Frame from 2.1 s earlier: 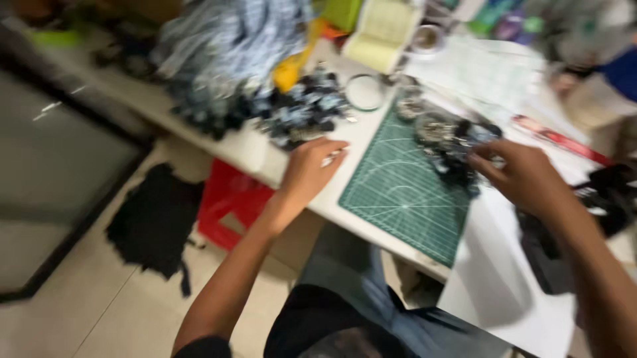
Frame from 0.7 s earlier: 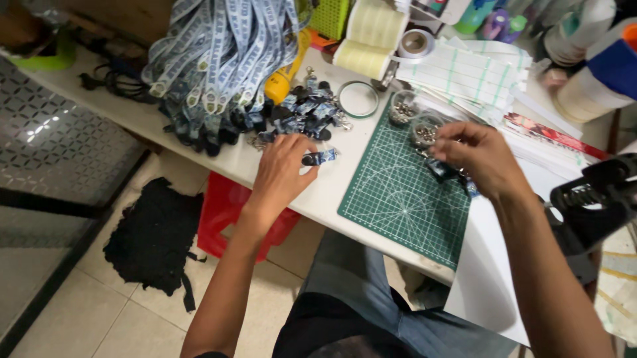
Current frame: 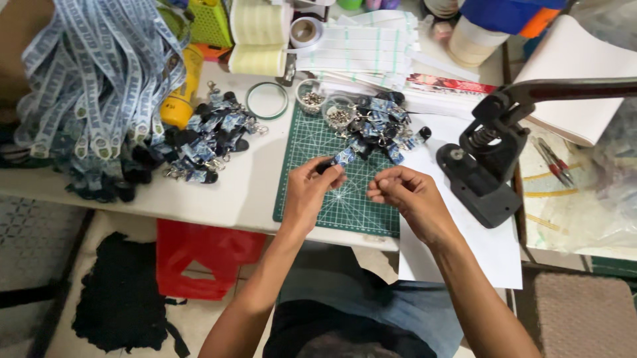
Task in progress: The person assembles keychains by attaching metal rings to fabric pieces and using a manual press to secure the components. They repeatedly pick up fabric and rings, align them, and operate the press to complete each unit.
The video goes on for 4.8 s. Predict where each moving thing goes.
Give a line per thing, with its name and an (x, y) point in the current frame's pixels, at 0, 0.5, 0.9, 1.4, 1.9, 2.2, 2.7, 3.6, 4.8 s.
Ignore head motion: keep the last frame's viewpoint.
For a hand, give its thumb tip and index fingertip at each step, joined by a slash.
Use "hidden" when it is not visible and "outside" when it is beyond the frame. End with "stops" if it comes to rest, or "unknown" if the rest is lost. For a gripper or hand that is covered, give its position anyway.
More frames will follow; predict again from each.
blue fabric keychain with black buckle and metal clasp: (339, 160) (350, 168) (354, 170) (354, 178) (357, 181) (356, 183) (349, 181) (316, 159) (297, 148)
left hand: (338, 168)/(340, 165) (350, 174)/(353, 168) (356, 177)/(357, 169) (360, 182)/(361, 172) (363, 186)/(363, 174) (364, 187)/(364, 176) (358, 181)/(358, 174) (307, 156)/(317, 167) (294, 158)/(299, 153)
right hand: (384, 182)/(376, 181) (376, 177)/(370, 176) (377, 178)/(371, 171) (371, 183)/(368, 177) (368, 186)/(363, 174) (370, 187)/(368, 175) (365, 181)/(363, 172) (347, 113)/(354, 113) (317, 86)/(318, 86)

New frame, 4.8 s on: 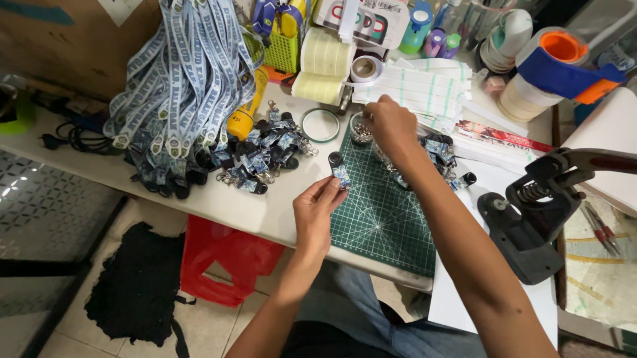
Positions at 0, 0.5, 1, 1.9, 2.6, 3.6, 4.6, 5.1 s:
blue fabric keychain with black buckle and metal clasp: (339, 173) (383, 177) (400, 189) (410, 197) (426, 206) (479, 192) (482, 201) (483, 201)
left hand: (335, 181)/(339, 177) (376, 188)/(378, 181) (395, 199)/(393, 191) (402, 205)/(401, 196) (417, 215)/(416, 207) (476, 192)/(472, 186) (484, 201)/(484, 196) (482, 211)/(493, 199)
right hand: (366, 118)/(367, 117) (393, 191)/(391, 184) (407, 202)/(407, 196) (413, 204)/(412, 199) (426, 213)/(424, 212) (543, 180)/(542, 171) (508, 196)/(504, 190) (517, 201)/(510, 198)

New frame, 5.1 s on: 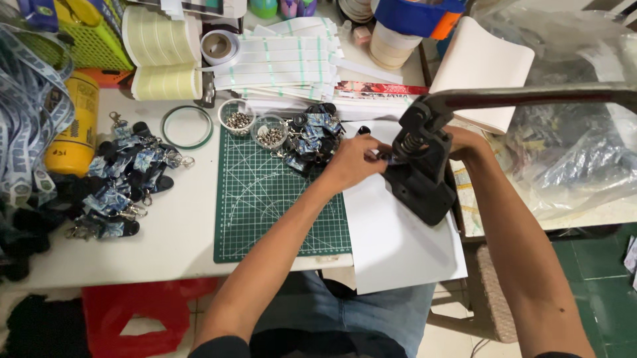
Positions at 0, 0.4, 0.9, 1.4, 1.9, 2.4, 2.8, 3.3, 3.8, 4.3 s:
blue fabric keychain with black buckle and metal clasp: (383, 155) (390, 159) (394, 161) (394, 165) (387, 160) (387, 160) (387, 160) (379, 155) (374, 153) (355, 149)
long metal lever of the manual press: (545, 95) (545, 95) (545, 95) (513, 113) (507, 136) (483, 147) (481, 139) (477, 86) (486, 92) (463, 88)
left hand: (385, 165)/(391, 150) (398, 169)/(397, 156) (399, 168)/(396, 158) (398, 173)/(395, 162) (387, 143)/(376, 116) (572, 226)/(538, 209) (604, 189)/(546, 191) (376, 161)/(371, 139) (378, 159)/(375, 149) (345, 156)/(341, 142)
right hand: (412, 146)/(406, 144) (427, 136)/(418, 119) (484, 136)/(491, 134) (533, 127)/(561, 150) (494, 147)/(493, 158) (510, 212)/(497, 212) (512, 196)/(501, 196) (448, 83)/(473, 93) (461, 87)/(474, 72) (468, 81)/(469, 70)

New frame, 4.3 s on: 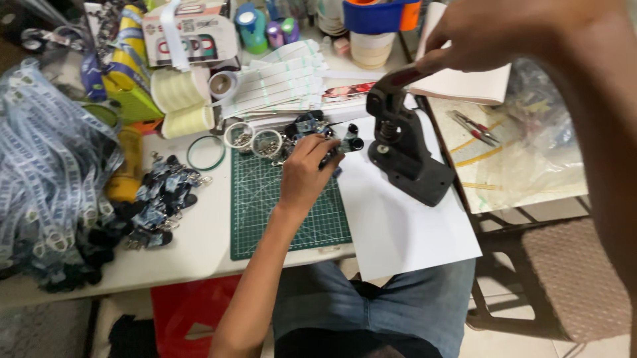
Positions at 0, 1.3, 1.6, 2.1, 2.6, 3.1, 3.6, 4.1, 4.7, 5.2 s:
blue fabric keychain with black buckle and metal clasp: hidden hidden (202, 183) (251, 180) (262, 179) (304, 182) (343, 179) (348, 182) (323, 183) (286, 179)
long metal lever of the manual press: (423, 68) hidden (489, 50) stops
left hand: (341, 154)/(335, 143) (201, 198)/(204, 190) (212, 185)/(201, 173) (240, 174)/(249, 172) (256, 190)/(256, 177) (300, 192)/(300, 182) (338, 192)/(339, 184) (340, 193)/(343, 186) (321, 196)/(320, 186) (288, 188)/(284, 183)
right hand: (436, 60)/(441, 50) (370, 100)/(367, 86) (294, 138)/(288, 139) (290, 144)/(288, 143) (286, 139)/(283, 140) (344, 181)/(337, 176) (353, 193)/(351, 187) (351, 195)/(347, 182) (328, 189)/(325, 185) (261, 134)/(264, 130)

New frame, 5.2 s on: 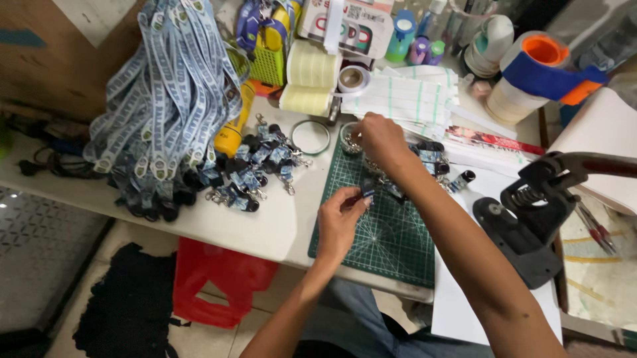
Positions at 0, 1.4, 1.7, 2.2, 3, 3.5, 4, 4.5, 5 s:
blue fabric keychain with black buckle and metal clasp: (367, 192) (395, 216) (408, 231) (411, 235) (411, 239) (424, 234) (434, 231) (445, 224) (460, 191)
left hand: (367, 202)/(364, 195) (386, 216)/(399, 216) (397, 227)/(406, 230) (404, 234)/(412, 238) (401, 239)/(405, 246) (407, 228)/(415, 234) (425, 242)/(424, 235) (432, 235)/(432, 232) (463, 186)/(461, 186)
right hand: (355, 137)/(360, 134) (427, 237)/(423, 228) (425, 242)/(420, 238) (429, 243)/(422, 242) (422, 248)/(420, 245) (430, 240)/(423, 236) (433, 239)/(427, 242) (443, 236)/(434, 238) (556, 173)/(553, 166)

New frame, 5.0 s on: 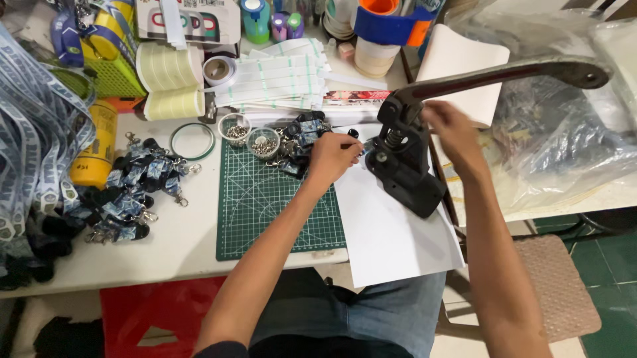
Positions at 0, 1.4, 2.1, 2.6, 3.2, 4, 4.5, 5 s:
blue fabric keychain with black buckle and metal clasp: (360, 150) (381, 164) (383, 169) (375, 158) (375, 158) (370, 157) (355, 155) (304, 125)
long metal lever of the manual press: (508, 73) (508, 73) (456, 114) (450, 104) (443, 116) (466, 82) (462, 83) (459, 84)
left hand: (360, 145)/(360, 146) (388, 168)/(385, 159) (387, 170)/(383, 160) (603, 169)/(568, 151) (512, 157)/(517, 118) (375, 164)/(368, 161) (351, 167)/(347, 150) (311, 129)/(301, 104)
right hand: (428, 110)/(426, 105) (457, 89)/(446, 88) (492, 162)/(496, 165) (491, 179)/(496, 182) (472, 154)/(471, 149) (441, 96)/(456, 95) (442, 93)/(467, 96) (446, 94)/(469, 95)

